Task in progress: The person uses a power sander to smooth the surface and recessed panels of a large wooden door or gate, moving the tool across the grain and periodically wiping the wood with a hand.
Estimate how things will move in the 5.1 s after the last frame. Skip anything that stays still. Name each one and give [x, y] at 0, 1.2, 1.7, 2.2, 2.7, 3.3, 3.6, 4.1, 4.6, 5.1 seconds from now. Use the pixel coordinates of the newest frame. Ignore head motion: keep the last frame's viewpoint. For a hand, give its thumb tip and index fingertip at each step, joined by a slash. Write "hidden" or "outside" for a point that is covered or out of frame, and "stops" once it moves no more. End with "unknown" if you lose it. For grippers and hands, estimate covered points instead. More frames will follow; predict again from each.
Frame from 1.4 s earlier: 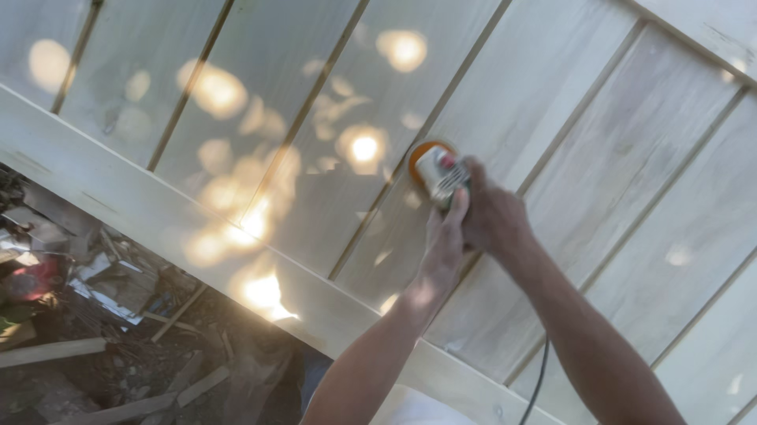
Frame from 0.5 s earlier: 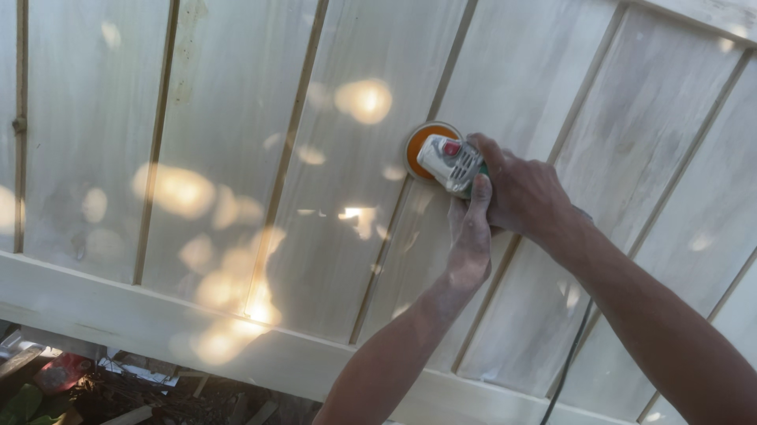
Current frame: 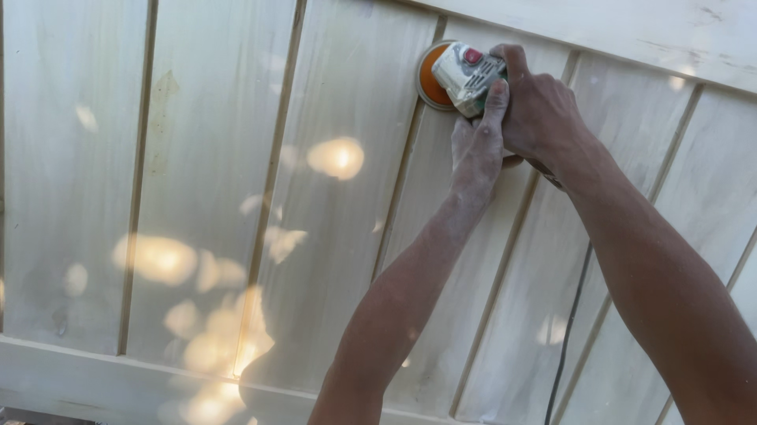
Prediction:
corded power sander with orange disc: [466, 79] [499, 265] [533, 105] [547, 106] [493, 319] [543, 252] [554, 186] [571, 122] [538, 304] outside
left hand: [502, 92]/[493, 104] [541, 289]/[521, 259] [583, 115]/[557, 118] [589, 119]/[556, 140] [529, 358]/[515, 327] [587, 284]/[562, 256] [602, 207]/[581, 196] [612, 136]/[569, 152] [579, 338]/[557, 305] outside
right hand: [487, 110]/[504, 56] [514, 308]/[525, 236] [555, 139]/[574, 83] [551, 140]/[588, 91] [504, 374]/[518, 299] [548, 293]/[577, 235] [563, 221]/[594, 171] [574, 155]/[610, 110] [545, 350]/[568, 287] outside

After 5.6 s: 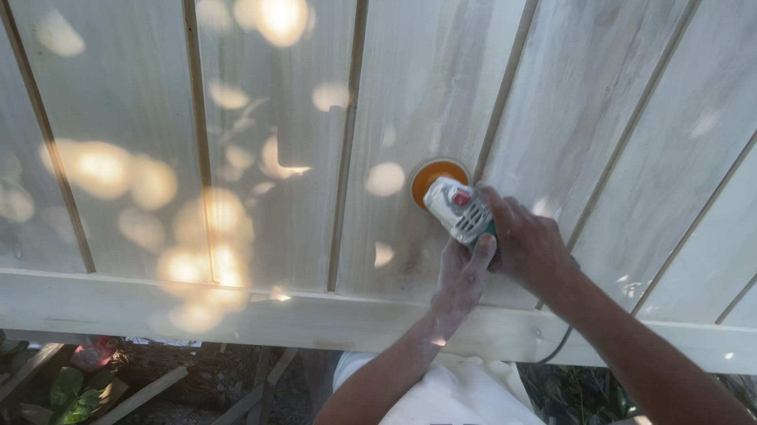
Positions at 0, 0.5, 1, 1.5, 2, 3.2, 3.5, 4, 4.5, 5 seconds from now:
corded power sander with orange disc: [458, 209] [435, 0] outside [405, 55] [361, 231] outside outside outside outside [405, 265]
left hand: [490, 238]/[487, 217] [470, 3]/[473, 18] outside [427, 68]/[431, 59] [384, 252]/[394, 235] outside outside outside outside/[403, 20] [429, 298]/[429, 271]
right hand: [475, 255]/[487, 185] [455, 43]/outside outside [417, 117]/[439, 30] [393, 266]/[375, 203] outside outside outside [390, 23]/outside [424, 313]/[421, 241]

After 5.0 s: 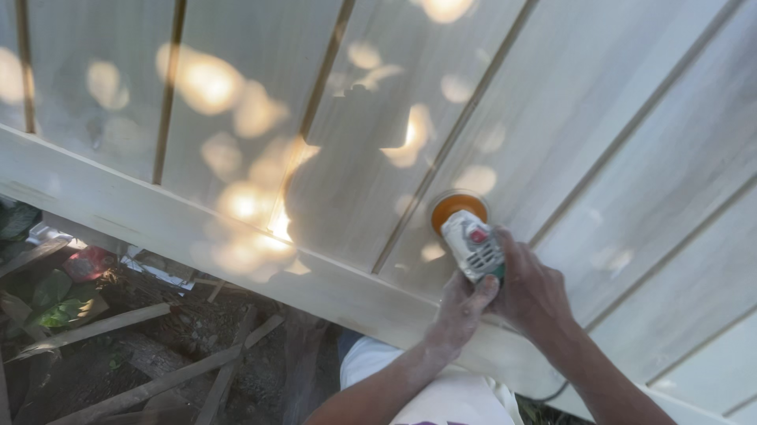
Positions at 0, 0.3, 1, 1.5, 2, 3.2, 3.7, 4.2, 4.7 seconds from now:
corded power sander with orange disc: [472, 242] [434, 301] [466, 250] [447, 318] [347, 289] [250, 203] [282, 42] outside outside
left hand: [493, 278]/[489, 254] [458, 337]/[461, 326] [490, 286]/[488, 254] [469, 359]/[468, 331] [367, 326]/[373, 302] [267, 229]/[279, 205] [295, 57]/[319, 60] outside outside
right hand: [474, 291]/[498, 225] [453, 338]/[458, 284] [473, 305]/[495, 236] [463, 362]/[474, 306] [366, 313]/[366, 272] [271, 245]/[262, 183] [303, 93]/[303, 22] outside outside

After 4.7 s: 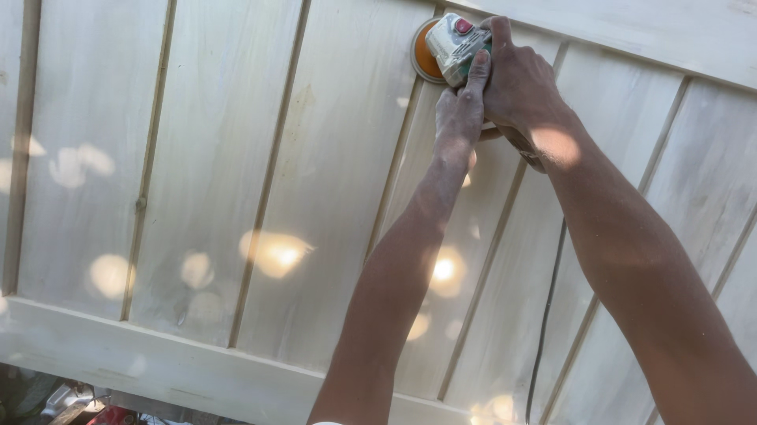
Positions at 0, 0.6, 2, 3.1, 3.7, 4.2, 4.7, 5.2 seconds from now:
corded power sander with orange disc: [457, 50] [580, 59] [557, 182] [581, 124] [519, 411] outside outside outside
left hand: [482, 58]/[484, 80] [617, 75]/[569, 103] [594, 217]/[570, 190] [622, 136]/[569, 149] outside/[533, 421] outside outside outside
right hand: [475, 84]/[494, 26] [573, 100]/[626, 53] [553, 226]/[602, 170] [582, 162]/[633, 106] outside/[549, 399] outside outside outside

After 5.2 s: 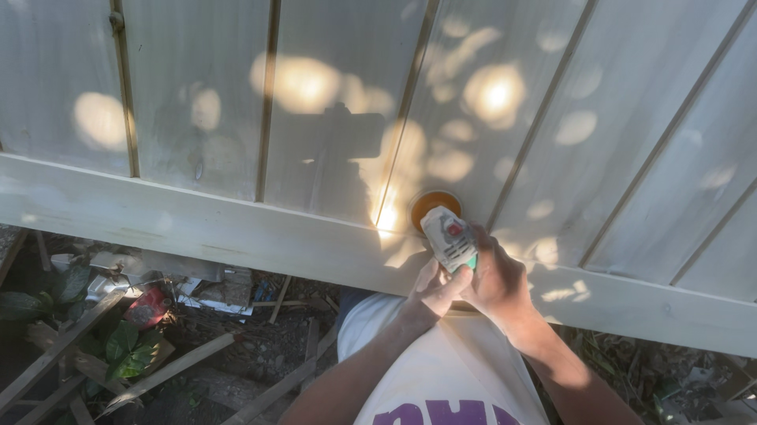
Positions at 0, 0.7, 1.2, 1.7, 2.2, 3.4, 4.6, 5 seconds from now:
corded power sander with orange disc: [448, 237] [531, 94] outside outside [495, 146] outside [445, 187] [438, 200]
left hand: [467, 271]/[467, 249] [561, 112]/[549, 109] outside outside [530, 175]/[519, 154] outside [477, 216]/[474, 194] [469, 216]/[466, 202]
right hand: [448, 269]/[470, 224] [526, 130]/[570, 70] outside outside [511, 209]/[524, 127] outside [467, 238]/[465, 164] [463, 232]/[458, 164]

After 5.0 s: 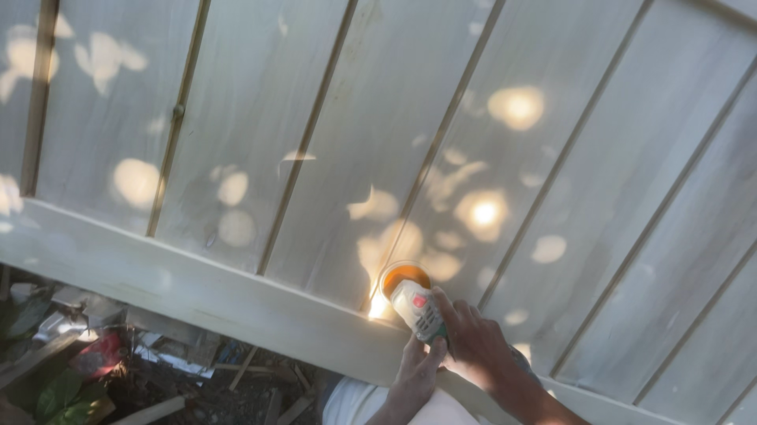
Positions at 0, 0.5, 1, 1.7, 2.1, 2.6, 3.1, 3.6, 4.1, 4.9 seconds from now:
corded power sander with orange disc: [415, 308] [462, 110] outside [517, 96] [414, 268] [368, 316] [274, 289] [217, 255] [296, 308] [272, 206]
left hand: [443, 331]/[442, 311] [457, 233]/[436, 183] [498, 64]/[462, 13] [478, 269]/[469, 233] [436, 312]/[439, 293] [390, 355]/[395, 330] [297, 321]/[303, 301] [248, 280]/[269, 272] [317, 342]/[324, 322] [296, 236]/[316, 223]
right hand: [436, 346]/[439, 280] [475, 148]/[486, 91] outside [511, 143]/[545, 79] [417, 301]/[436, 249] [378, 361]/[389, 301] [286, 326]/[292, 269] [237, 287]/[225, 239] [303, 341]/[312, 288] [273, 245]/[286, 198]

